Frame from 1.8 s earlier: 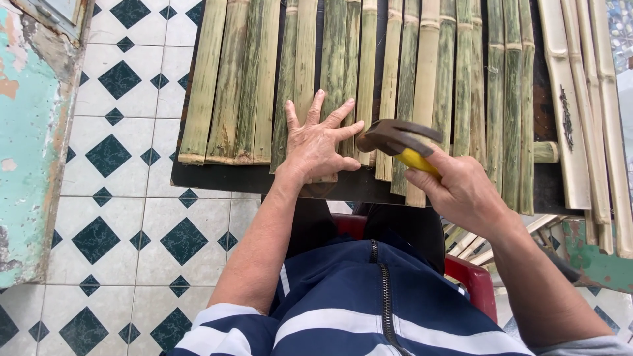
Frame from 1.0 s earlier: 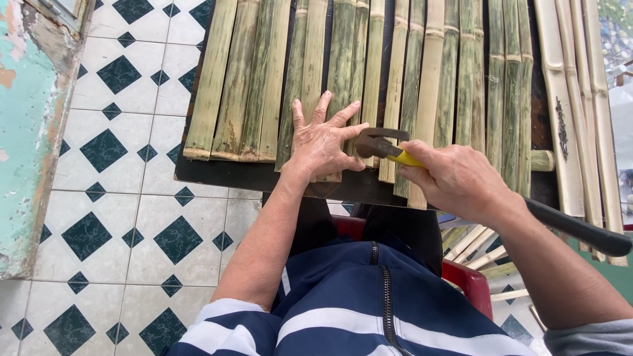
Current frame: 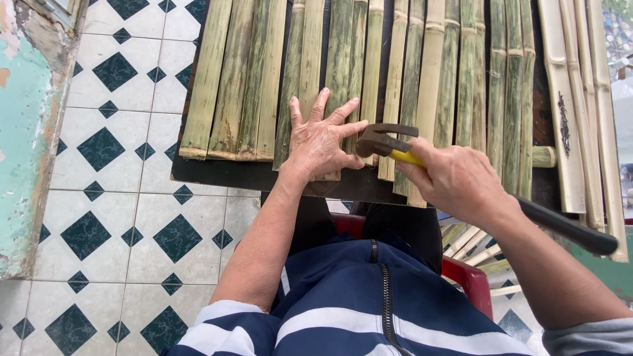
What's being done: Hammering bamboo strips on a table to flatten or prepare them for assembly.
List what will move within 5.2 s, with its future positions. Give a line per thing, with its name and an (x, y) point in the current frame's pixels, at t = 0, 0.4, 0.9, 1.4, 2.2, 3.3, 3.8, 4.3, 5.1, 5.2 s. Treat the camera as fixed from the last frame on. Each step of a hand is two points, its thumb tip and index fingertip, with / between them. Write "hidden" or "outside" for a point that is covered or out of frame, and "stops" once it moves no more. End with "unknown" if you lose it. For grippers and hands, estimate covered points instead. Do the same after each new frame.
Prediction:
claw hammer with yellow and black handle: (479, 186) (473, 182) (475, 190) (476, 190) (477, 193) (486, 185) (487, 187) (484, 187) (490, 184) (492, 182)
left hand: (361, 167)/(368, 124) (362, 169)/(366, 125) (362, 168)/(367, 126) (362, 167)/(367, 124) (362, 167)/(367, 125) (403, 110)/(406, 76) stops
right hand: (404, 164)/(414, 162) (410, 154)/(416, 157) (402, 167)/(413, 159) (403, 162)/(416, 162) (402, 166)/(405, 150) (396, 146)/(415, 149) (386, 148)/(389, 136) (385, 153)/(388, 140) (385, 149)/(398, 142) (385, 148)/(393, 135)

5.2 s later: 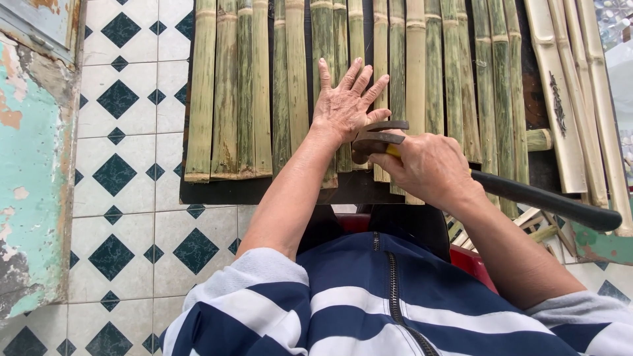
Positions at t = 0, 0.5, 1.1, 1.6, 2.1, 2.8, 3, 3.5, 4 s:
claw hammer with yellow and black handle: (480, 179) (475, 178) (471, 175) (476, 175) (481, 166) (480, 164) (478, 169) (482, 165) (481, 163)
right hand: (374, 156)/(381, 141) (370, 156)/(384, 144) (373, 151)/(392, 151) (370, 156)/(373, 142) (364, 149)/(368, 128) (362, 149)/(366, 131) (364, 155)/(391, 154) (362, 152)/(369, 133) (365, 149)/(369, 128)

